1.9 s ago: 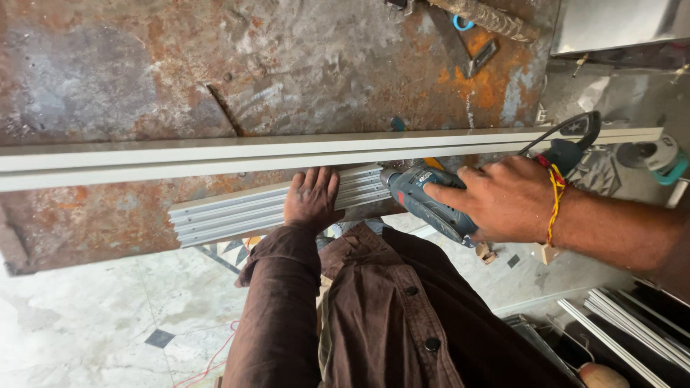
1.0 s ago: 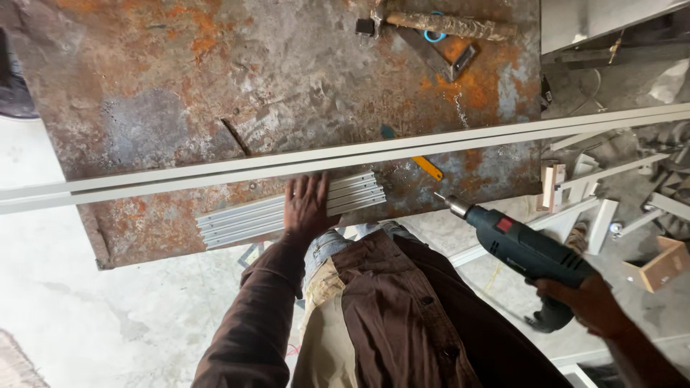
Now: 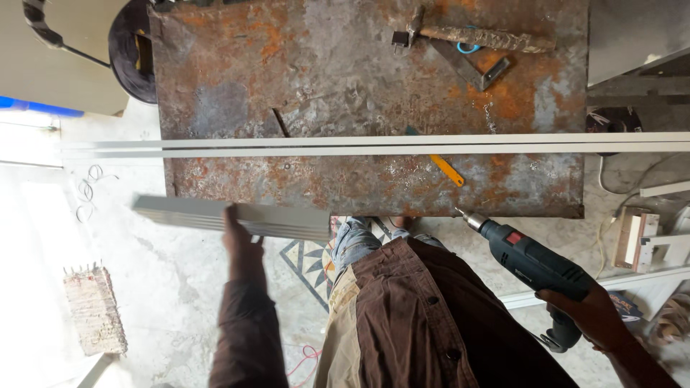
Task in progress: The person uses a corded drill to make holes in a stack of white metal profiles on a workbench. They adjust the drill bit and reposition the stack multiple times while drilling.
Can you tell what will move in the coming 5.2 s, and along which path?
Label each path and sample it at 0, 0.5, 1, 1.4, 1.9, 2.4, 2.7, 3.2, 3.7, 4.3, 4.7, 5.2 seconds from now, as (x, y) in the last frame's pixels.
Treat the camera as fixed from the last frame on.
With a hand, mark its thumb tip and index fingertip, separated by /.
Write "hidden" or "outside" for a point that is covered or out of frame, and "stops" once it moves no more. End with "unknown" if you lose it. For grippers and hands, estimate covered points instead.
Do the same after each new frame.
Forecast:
dark teal corded drill: (532, 262) (540, 269) (531, 256) (531, 240) (480, 221) (453, 209) (449, 204) (447, 204) (440, 203) (423, 197) (435, 182) (437, 206)
stack of short white metal profiles: (234, 218) (300, 198) (309, 194) (316, 184) (326, 182) (329, 185) (328, 186) (330, 187) stops
left hand: (231, 207)/(238, 212) (298, 177)/(296, 210) (304, 171)/(294, 211) (359, 208)/(334, 167) (357, 196)/(354, 162) (364, 198)/(356, 160) (364, 198)/(356, 161) (366, 201)/(359, 162) (367, 201)/(359, 163) (366, 199)/(358, 165) (365, 199)/(359, 168) (368, 204)/(361, 170)
right hand: (543, 295)/(546, 286) (553, 305)/(559, 288) (545, 295)/(551, 277) (547, 276)/(544, 260) (486, 254)/(499, 231) (454, 234)/(485, 203) (451, 230)/(479, 199) (448, 228)/(476, 198) (439, 229)/(469, 192) (432, 225)/(437, 182) (452, 201)/(452, 165) (451, 238)/(458, 187)

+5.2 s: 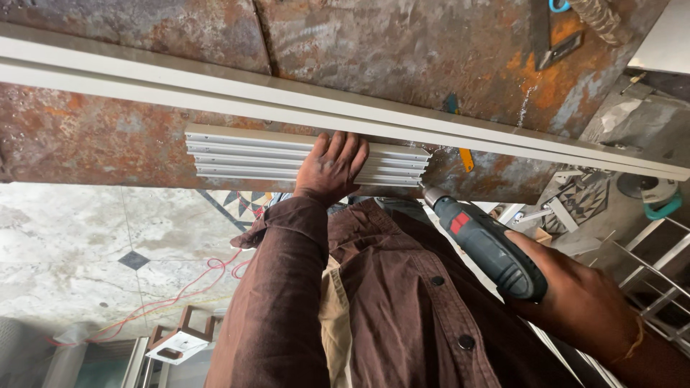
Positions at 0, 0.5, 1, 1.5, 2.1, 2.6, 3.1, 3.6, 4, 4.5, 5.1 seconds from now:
dark teal corded drill: (482, 245) (483, 246) (480, 244) (476, 242) (468, 246) (471, 247) (467, 246) (468, 246) (478, 249) (485, 242) (480, 236)
right hand: (504, 298)/(514, 230) (499, 298)/(514, 232) (499, 298)/(512, 231) (496, 298)/(509, 227) (500, 299)/(495, 231) (498, 287)/(492, 234) (506, 283)/(488, 234) (513, 285)/(486, 233) (523, 289)/(498, 230) (529, 291)/(515, 228) (525, 282)/(509, 221)

